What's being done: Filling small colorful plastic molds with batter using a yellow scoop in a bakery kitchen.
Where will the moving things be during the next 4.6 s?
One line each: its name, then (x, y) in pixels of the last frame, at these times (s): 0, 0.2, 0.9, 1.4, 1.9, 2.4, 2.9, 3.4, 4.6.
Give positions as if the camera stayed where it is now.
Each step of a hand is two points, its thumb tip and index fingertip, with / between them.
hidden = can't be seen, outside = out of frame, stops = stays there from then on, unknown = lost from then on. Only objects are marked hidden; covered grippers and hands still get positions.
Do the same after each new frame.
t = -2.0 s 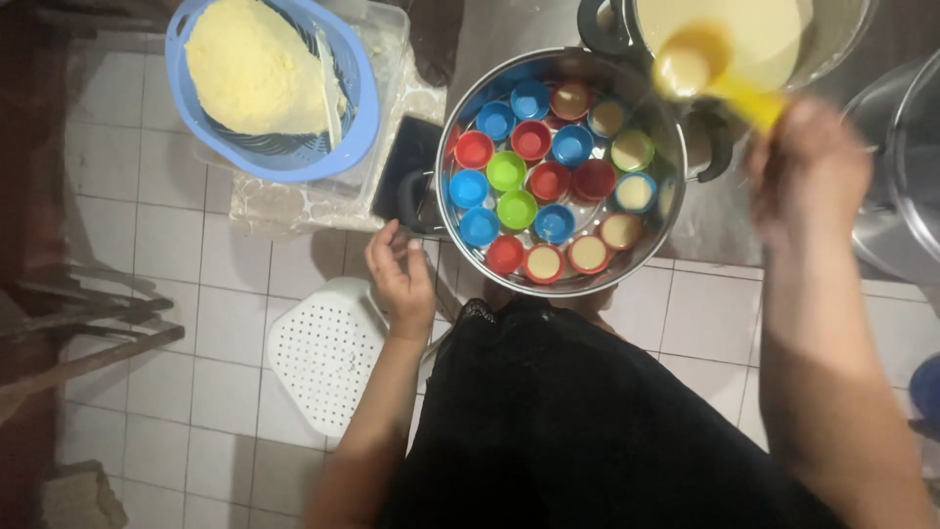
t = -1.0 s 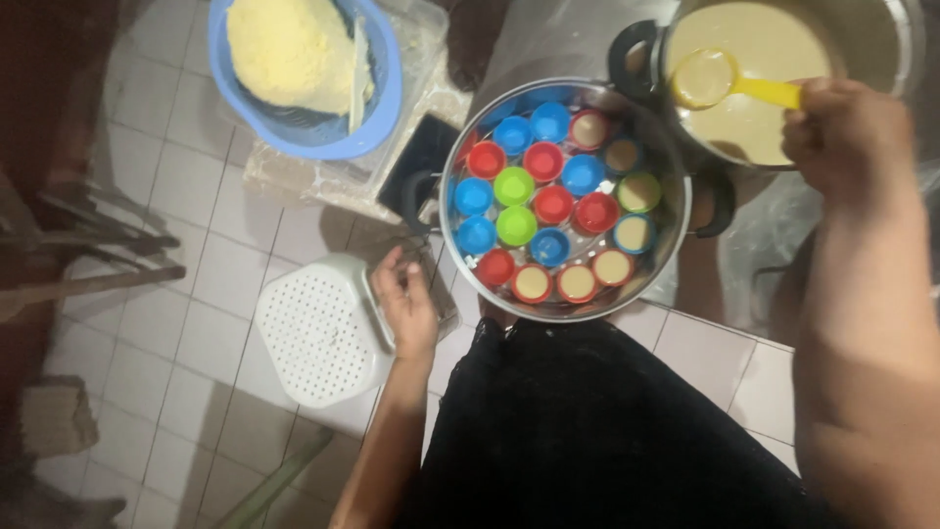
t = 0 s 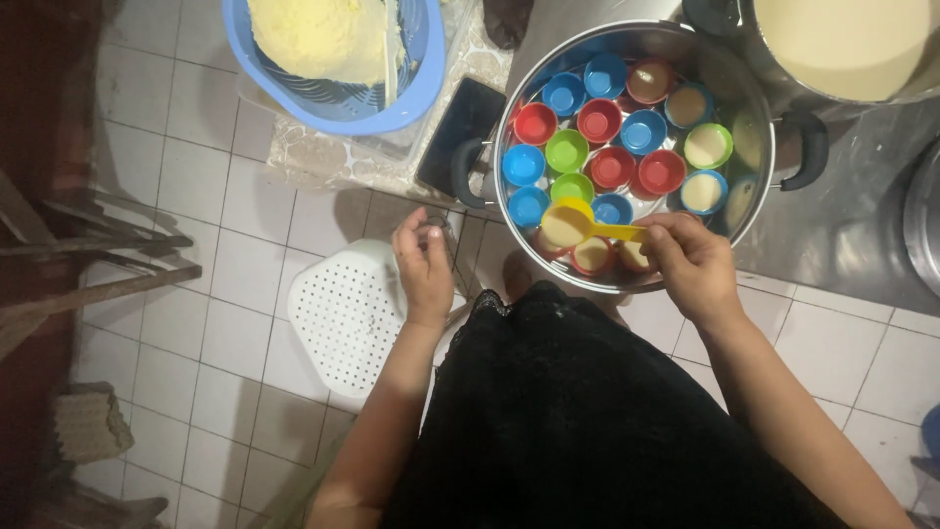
yellow plastic measuring scoop: (587, 226) (588, 228) (553, 194) (550, 208) (831, 34) (803, 47) (819, 33) (602, 146) (562, 112)
left hand: (433, 229)/(423, 211) (431, 231)/(421, 213) (428, 237)/(419, 222) (423, 220)/(407, 200) (863, 425)/outside (900, 387)/outside (482, 341)/(462, 314) (453, 334)/(451, 322) (420, 344)/(421, 353)
right hand: (651, 226)/(637, 219) (655, 226)/(641, 221) (607, 208)/(596, 195) (601, 233)/(587, 228) (880, 54)/(866, 45) (897, 33)/(881, 30) (907, 40)/(916, 49) (678, 148)/(671, 146) (610, 144)/(607, 130)

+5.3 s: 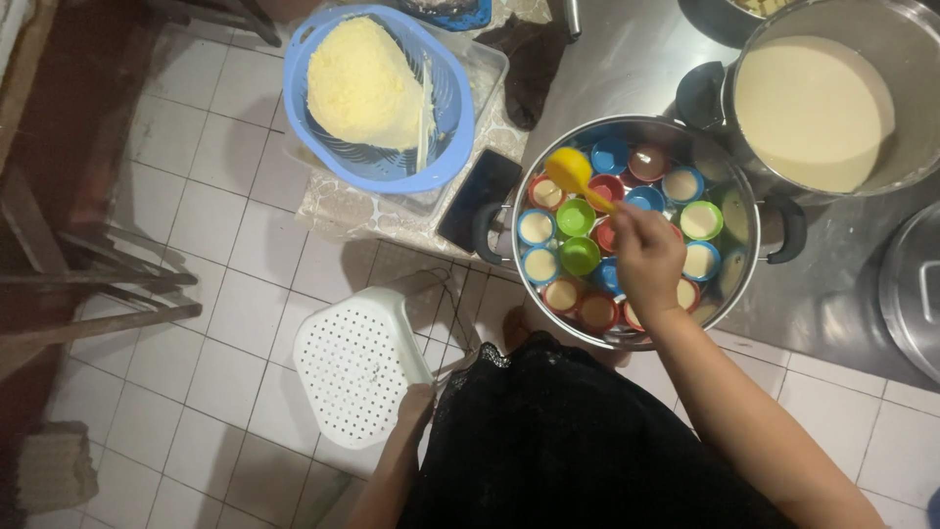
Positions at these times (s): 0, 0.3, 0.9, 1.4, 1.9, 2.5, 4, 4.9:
yellow plastic measuring scoop: (580, 179) (742, 118) (785, 127) (681, 146) (588, 168) (606, 151) (761, 151) (782, 153)
left hand: (432, 384)/(434, 395) (438, 394)/(441, 402) (461, 401)/(458, 392) (461, 398)/(461, 390) (442, 405)/(438, 398) (444, 402)/(447, 406) (465, 383)/(469, 382) (458, 376)/(460, 381)
right hand: (620, 215)/(616, 206) (794, 158)/(777, 180) (863, 125)/(854, 124) (749, 150)/(746, 155) (648, 173)/(636, 174) (656, 168)/(648, 161) (806, 141)/(797, 142) (850, 168)/(844, 174)

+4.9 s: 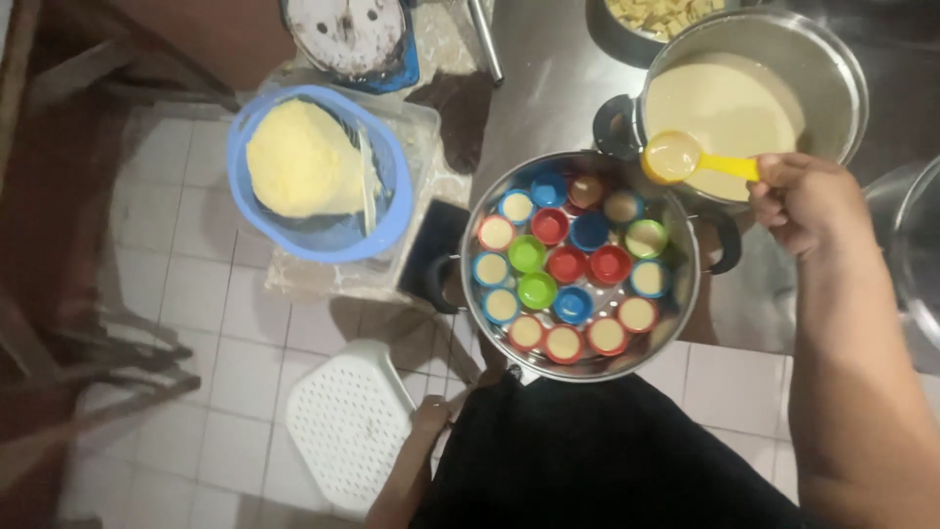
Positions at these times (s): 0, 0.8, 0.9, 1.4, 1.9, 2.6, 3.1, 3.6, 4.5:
yellow plastic measuring scoop: (695, 160) (568, 179) (567, 178) (561, 177) (599, 191) (607, 234) (683, 180) (681, 160) (627, 218)
left hand: (448, 413)/(451, 418) (389, 385)/(381, 392) (388, 385)/(383, 395) (381, 378)/(382, 384) (385, 389)/(385, 394) (428, 391)/(427, 384) (433, 397)/(434, 394) (438, 416)/(439, 423) (431, 404)/(437, 411)
right hand: (757, 165)/(753, 172) (618, 201)/(609, 199) (616, 201)/(609, 198) (609, 200)/(602, 197) (639, 222)/(645, 220) (638, 278)/(634, 268) (741, 210)/(732, 211) (736, 145)/(724, 149) (688, 222)/(679, 217)

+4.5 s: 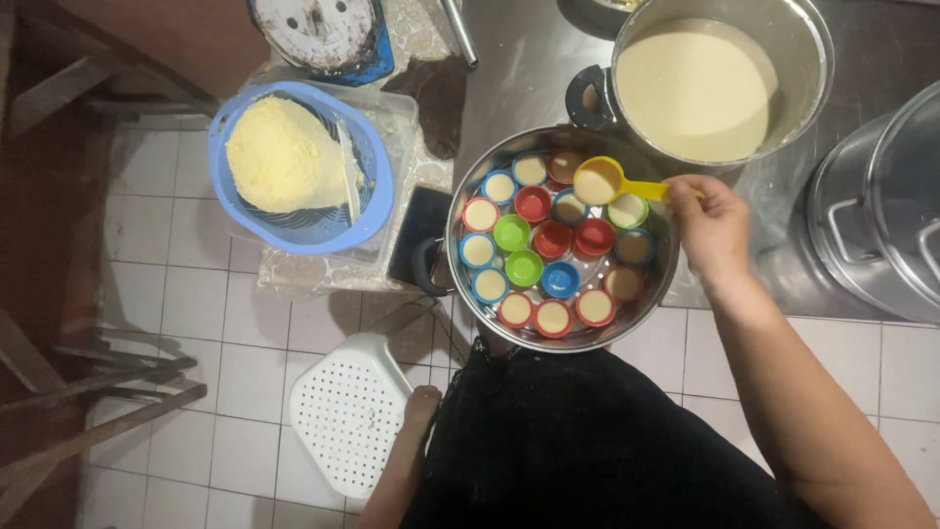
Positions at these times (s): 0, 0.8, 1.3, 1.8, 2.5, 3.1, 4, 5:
yellow plastic measuring scoop: (617, 185) (575, 194) (547, 186) (555, 193) (657, 128) (641, 140) (525, 225) (656, 134)
left hand: (437, 390)/(443, 396) (438, 390)/(440, 389) (439, 398)/(443, 406) (441, 385)/(436, 382) (438, 398)/(443, 396) (447, 391)/(445, 409) (442, 407)/(449, 406) (440, 333)/(444, 324)
right hand: (678, 185)/(669, 180) (629, 193)/(623, 188) (596, 209)/(589, 200) (608, 205)/(602, 200) (704, 104)/(692, 109) (705, 134)/(697, 131) (574, 227)/(567, 224) (697, 107)/(693, 113)

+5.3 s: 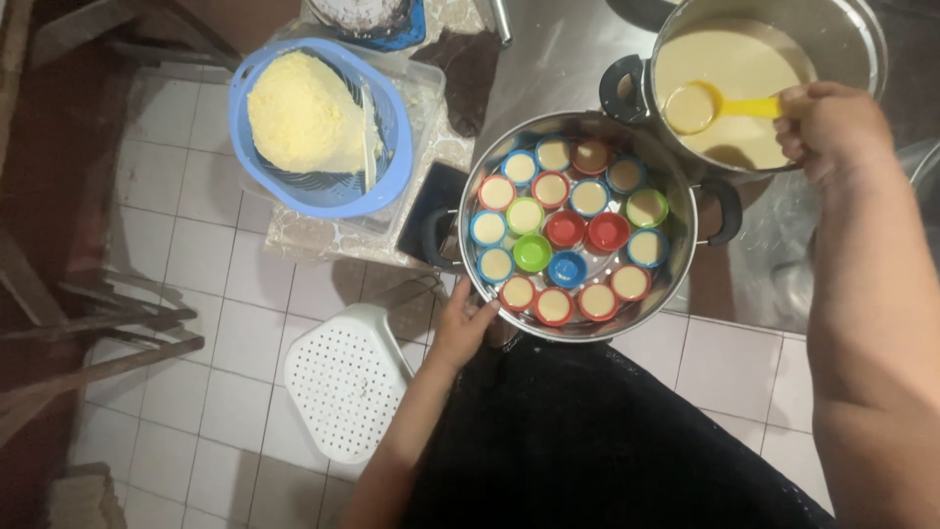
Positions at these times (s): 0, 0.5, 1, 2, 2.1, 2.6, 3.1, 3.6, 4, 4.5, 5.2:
yellow plastic measuring scoop: (715, 107) (625, 187) (569, 222) (744, 79) (715, 109) (729, 93) (625, 191) (621, 198) (705, 129) (708, 113) (697, 164)
left hand: (498, 302)/(485, 269) (504, 283)/(486, 248) (506, 282)/(476, 250) (499, 284)/(482, 251) (498, 284)/(479, 252) stops
right hand: (786, 100)/(781, 96) (689, 174)/(680, 178) (629, 223)/(618, 216) (805, 82)/(788, 84) (765, 97)/(754, 96) (801, 89)/(792, 89) (688, 187)/(678, 189) (683, 203)/(670, 199) (761, 149)/(768, 163) (769, 90)/(752, 96) (771, 157)/(762, 161)

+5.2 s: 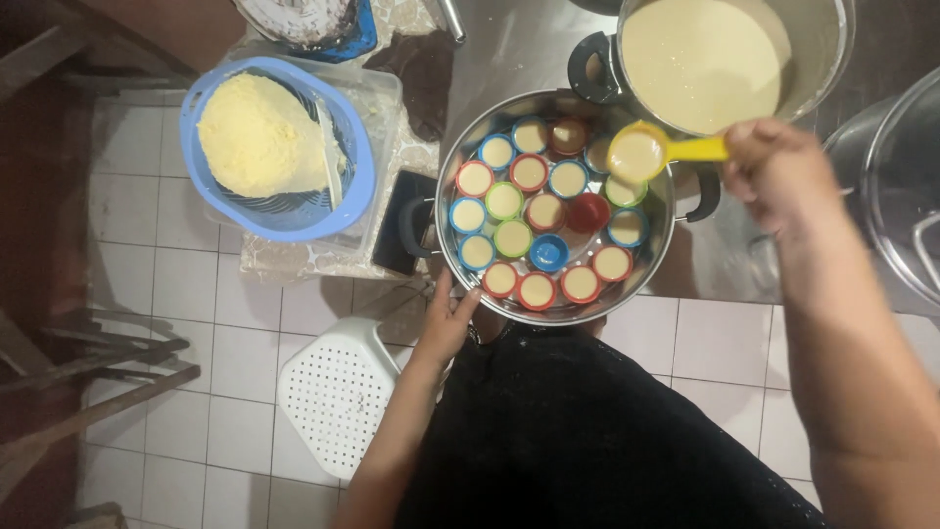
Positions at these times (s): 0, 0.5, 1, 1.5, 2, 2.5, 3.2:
yellow plastic measuring scoop: (662, 151) (639, 193) (626, 209) (574, 247) (562, 264) (563, 256) (734, 96)
right hand: (734, 138)/(725, 142) (706, 190)/(694, 194) (691, 200)/(682, 208) (620, 263)/(616, 258) (607, 294)/(603, 292) (610, 277)/(600, 275) (780, 109)/(769, 98)

